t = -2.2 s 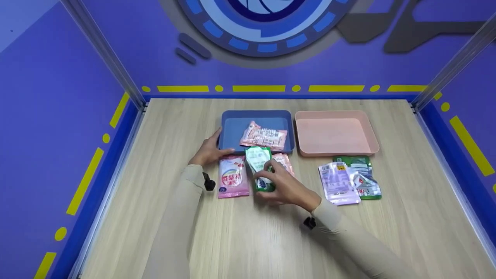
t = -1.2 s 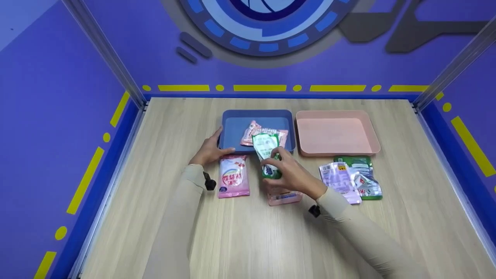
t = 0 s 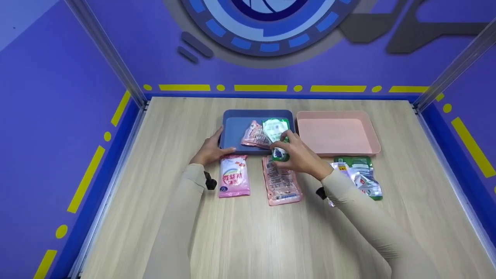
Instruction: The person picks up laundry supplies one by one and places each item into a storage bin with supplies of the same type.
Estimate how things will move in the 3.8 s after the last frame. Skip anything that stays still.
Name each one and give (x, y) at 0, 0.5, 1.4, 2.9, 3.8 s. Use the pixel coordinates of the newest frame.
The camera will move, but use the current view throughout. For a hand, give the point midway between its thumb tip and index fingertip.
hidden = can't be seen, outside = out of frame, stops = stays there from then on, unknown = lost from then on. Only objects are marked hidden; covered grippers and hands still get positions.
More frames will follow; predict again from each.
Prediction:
green and white detergent pouch: (277, 138) (277, 132) (275, 128) (268, 126) (267, 127)
right hand: (274, 159) (274, 154) (273, 149) (267, 144) (267, 145)

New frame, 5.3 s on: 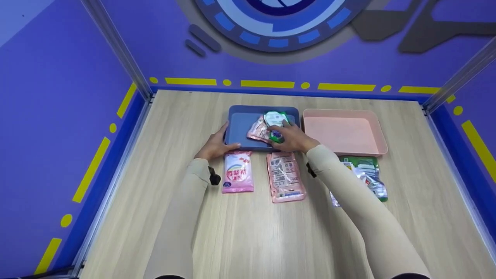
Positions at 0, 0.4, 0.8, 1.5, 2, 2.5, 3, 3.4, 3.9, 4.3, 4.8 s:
right hand: (272, 140) (270, 140) (269, 140) (267, 148) (266, 155) (267, 160) (270, 166) (270, 170) stops

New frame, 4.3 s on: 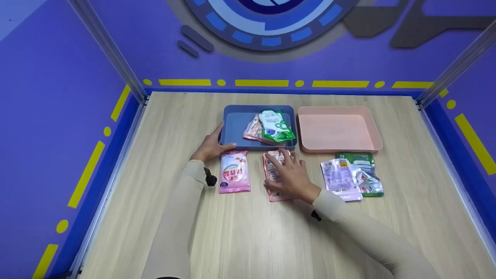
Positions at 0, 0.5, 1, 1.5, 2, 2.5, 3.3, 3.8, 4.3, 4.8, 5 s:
right hand: (268, 171) (269, 170) (269, 171) (271, 172) (273, 173) (275, 173) (278, 174) stops

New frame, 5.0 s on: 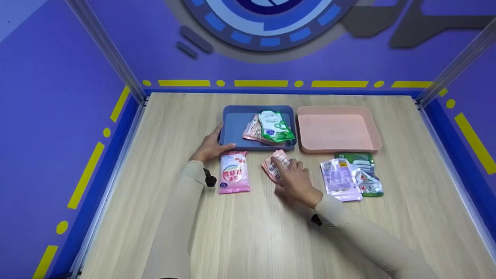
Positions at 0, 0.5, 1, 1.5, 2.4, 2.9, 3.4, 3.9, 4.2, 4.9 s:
salmon-pink detergent pouch: (286, 174) (286, 173) (287, 173) (287, 173) (289, 170) (289, 168) (288, 164) (288, 154) (288, 148) (286, 138)
right hand: (279, 175) (279, 175) (279, 175) (280, 174) (280, 173) (281, 172) (280, 168) (279, 159) (278, 154) (277, 144)

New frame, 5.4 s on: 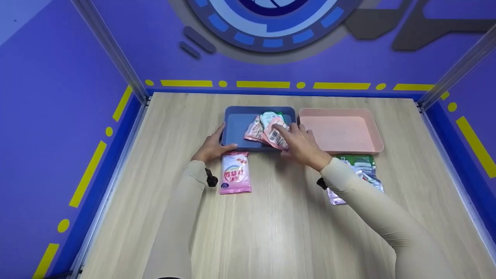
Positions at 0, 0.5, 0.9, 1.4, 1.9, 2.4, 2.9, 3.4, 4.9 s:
salmon-pink detergent pouch: (288, 136) (288, 132) (285, 129) (280, 128) (276, 125) (272, 124) (266, 123) (262, 121) (253, 127)
right hand: (279, 143) (279, 138) (275, 135) (272, 134) (270, 132) (262, 132) (257, 130) (249, 130) (246, 135)

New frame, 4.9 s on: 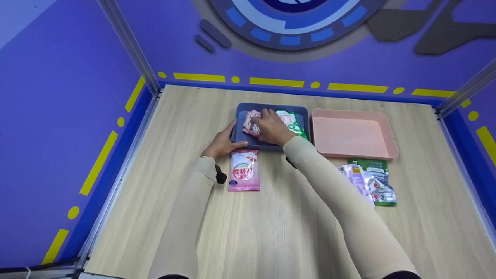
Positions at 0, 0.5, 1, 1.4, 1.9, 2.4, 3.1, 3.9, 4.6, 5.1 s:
right hand: (257, 133) (259, 133) (257, 132) (256, 132) (259, 133) (261, 137) (262, 148) (269, 163) (269, 168) (262, 172)

